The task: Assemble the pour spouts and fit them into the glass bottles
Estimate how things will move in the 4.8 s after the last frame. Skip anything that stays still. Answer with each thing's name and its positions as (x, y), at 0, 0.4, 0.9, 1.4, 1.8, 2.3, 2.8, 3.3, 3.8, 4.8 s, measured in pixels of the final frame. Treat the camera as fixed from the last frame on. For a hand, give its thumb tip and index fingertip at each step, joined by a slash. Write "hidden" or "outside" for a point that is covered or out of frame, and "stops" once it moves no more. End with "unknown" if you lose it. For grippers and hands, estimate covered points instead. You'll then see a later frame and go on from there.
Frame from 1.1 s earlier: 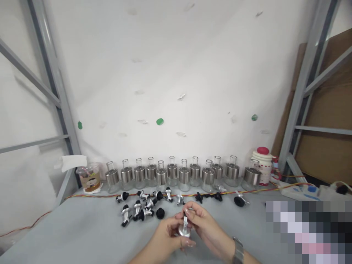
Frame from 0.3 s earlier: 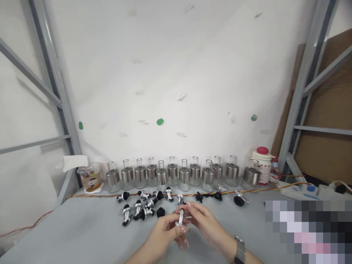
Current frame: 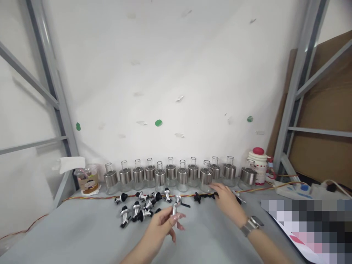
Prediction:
silver metal pour spout: (175, 211) (174, 217) (177, 224) hidden hidden hidden hidden (180, 225) (180, 224) (180, 220)
black rubber stopper: (216, 197) (218, 198) (178, 213) (172, 217) (177, 218) (177, 224) (178, 219) (179, 229) (175, 217) (183, 215)
left hand: (179, 215)/(181, 204) (175, 207)/(178, 208) (175, 210)/(176, 220) (171, 206)/(174, 216) (177, 209)/(180, 216) (182, 219)/(184, 224) (180, 217)/(182, 221) (183, 227)/(183, 232) (171, 204)/(179, 220) (185, 233)/(179, 225)
right hand: (214, 196)/(206, 188) (215, 198)/(218, 198) (183, 221)/(177, 210) (183, 230)/(171, 217) (187, 207)/(185, 214) (180, 215)/(176, 230) (177, 223)/(180, 228) (175, 246)/(180, 237) (189, 201)/(185, 228) (184, 210)/(187, 213)

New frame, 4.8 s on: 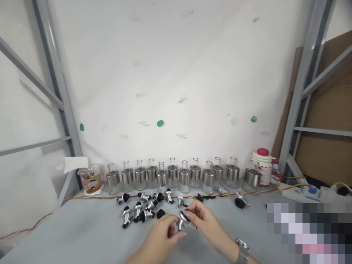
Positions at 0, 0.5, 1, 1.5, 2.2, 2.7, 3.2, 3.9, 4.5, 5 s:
silver metal pour spout: (182, 221) (181, 228) (183, 220) (185, 224) (181, 216) (175, 216) (174, 215) (178, 219) (175, 214) (176, 216)
black rubber stopper: (185, 216) (189, 228) (188, 218) (188, 222) (185, 217) (178, 219) (176, 220) (177, 224) (172, 217) (170, 218)
black plastic spout flap: (188, 207) (188, 207) (188, 207) (188, 207) (188, 207) (188, 207) (188, 207) (188, 209) (194, 212) (192, 211)
left hand: (187, 235)/(181, 227) (175, 221)/(178, 228) (177, 225)/(183, 224) (182, 222)/(180, 234) (176, 216)/(180, 212) (184, 225)/(182, 212) (177, 222)/(180, 216) (184, 224)/(184, 225) (171, 209)/(178, 211) (180, 224)/(180, 210)
right hand: (186, 211)/(189, 215) (184, 211)/(186, 229) (186, 207)/(187, 219) (185, 212)/(188, 226) (186, 210)/(189, 223) (188, 210)/(185, 228) (197, 195)/(194, 218) (193, 209)/(189, 211) (191, 212)/(188, 203) (192, 204)/(196, 206)

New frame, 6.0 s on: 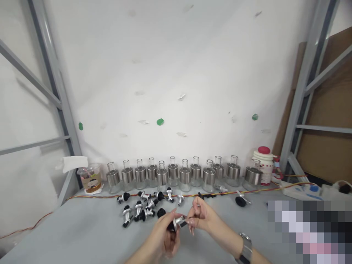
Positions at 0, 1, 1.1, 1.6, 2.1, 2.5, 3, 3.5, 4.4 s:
silver metal pour spout: (178, 222) (179, 226) (179, 227) (179, 228) (178, 226) (176, 227) (180, 228) (177, 234) (175, 234)
black rubber stopper: (171, 227) (173, 229) (173, 229) (171, 230) (171, 228) (169, 229) hidden hidden (166, 239)
black plastic spout flap: (183, 224) (187, 225) (187, 225) (187, 226) (187, 224) (186, 225) (185, 228) stops
left hand: (173, 205)/(180, 215) (188, 228)/(181, 227) (188, 229)/(181, 228) (187, 227)/(180, 229) (186, 226)/(180, 230) (185, 227)/(179, 232) (181, 224)/(176, 231) (179, 223)/(175, 236) (178, 221)/(177, 236)
right hand: (188, 220)/(198, 211) (189, 214)/(192, 211) (189, 216)/(193, 212) (190, 216)/(193, 213) (191, 216)/(193, 213) (190, 218)/(192, 214) (187, 220)/(187, 237) (188, 226)/(187, 234) (188, 220)/(184, 235)

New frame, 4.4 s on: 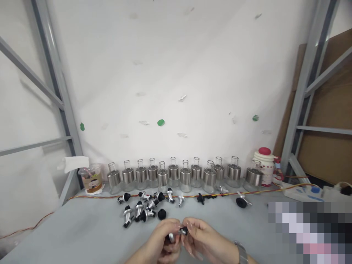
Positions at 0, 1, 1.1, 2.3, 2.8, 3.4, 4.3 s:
silver metal pour spout: (175, 235) (160, 209) (159, 207) hidden hidden hidden hidden
silver metal pour spout: (181, 199) (181, 199) (181, 199) (181, 199) (189, 205) (183, 217) (178, 223)
black rubber stopper: (201, 199) (201, 199) (200, 198) hidden (163, 208) (178, 220) (181, 215)
left hand: (179, 222)/(178, 237) (156, 211)/(160, 197) (154, 209)/(157, 195) unknown
right hand: (188, 221)/(184, 236) (204, 199)/(200, 189) (203, 202)/(198, 192) (187, 216)/(176, 204) (192, 207)/(185, 202) (189, 209)/(189, 198) (182, 221)/(185, 220)

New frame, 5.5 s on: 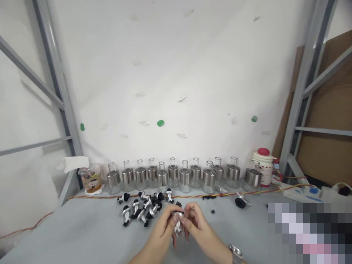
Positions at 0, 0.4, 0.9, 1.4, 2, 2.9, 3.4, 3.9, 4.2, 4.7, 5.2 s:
silver metal pour spout: (178, 224) (179, 224) (181, 231) (185, 243) (185, 243) (185, 244) (172, 211) (173, 218) (178, 223) (181, 231) (176, 217)
black rubber stopper: (179, 213) (179, 212) (179, 215) (184, 228) (185, 229) (184, 229) hidden hidden hidden hidden hidden
small black plastic cap: (213, 211) (213, 211) (213, 211) (213, 211) (213, 211) (213, 211) (213, 211) (198, 213) (180, 216) (180, 213) (180, 210)
left hand: (178, 215)/(182, 211) (178, 216)/(177, 205) (180, 223)/(182, 212) (186, 235)/(192, 227) (187, 236)/(192, 232) (184, 238)/(191, 226) (171, 204)/(172, 201) (174, 204)/(175, 219) (179, 209)/(180, 229) (183, 215)/(185, 239) (177, 206)/(181, 217)
right hand: (184, 216)/(186, 216) (186, 223)/(183, 225) (190, 233)/(181, 216) (190, 242)/(184, 231) (191, 241)/(189, 236) (192, 234)/(188, 240) (213, 212)/(211, 202) (195, 202)/(195, 205) (183, 213)/(181, 215) (183, 224)/(178, 219) (202, 195)/(200, 192)

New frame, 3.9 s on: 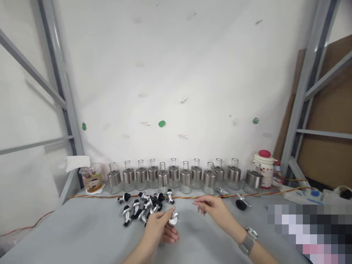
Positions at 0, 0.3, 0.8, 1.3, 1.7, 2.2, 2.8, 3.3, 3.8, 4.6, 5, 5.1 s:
silver metal pour spout: (173, 219) (178, 224) (181, 231) (176, 218) (171, 214) (169, 210) (168, 209) (177, 225) (179, 222) (179, 231) (181, 225) (181, 225)
small black plastic cap: (197, 214) (183, 217) (181, 214) (178, 211) (172, 205) (169, 205) hidden hidden hidden hidden hidden hidden
black plastic spout flap: (207, 198) (207, 198) (207, 198) (207, 198) (208, 198) (204, 198) (202, 199) (183, 222) (180, 227) (182, 231) (183, 229) (184, 223)
left hand: (174, 205)/(176, 220) (180, 210)/(181, 229) (183, 216)/(185, 240) (178, 207)/(182, 217) (171, 206)/(176, 213) (168, 203)/(173, 205) (166, 204)/(168, 201) (180, 210)/(183, 219) (178, 211)/(181, 217) (182, 219)/(184, 233) (181, 214)/(185, 225) (181, 215)/(185, 223)
right hand: (196, 203)/(196, 206) (184, 213)/(181, 216) (183, 225)/(179, 220) (203, 196)/(201, 193) (209, 200)/(209, 196) (207, 198)/(210, 200) (205, 207)/(203, 202) (193, 224)/(189, 210) (188, 231)/(189, 215) (188, 238)/(189, 220) (190, 234)/(190, 217) (192, 228)/(192, 214)

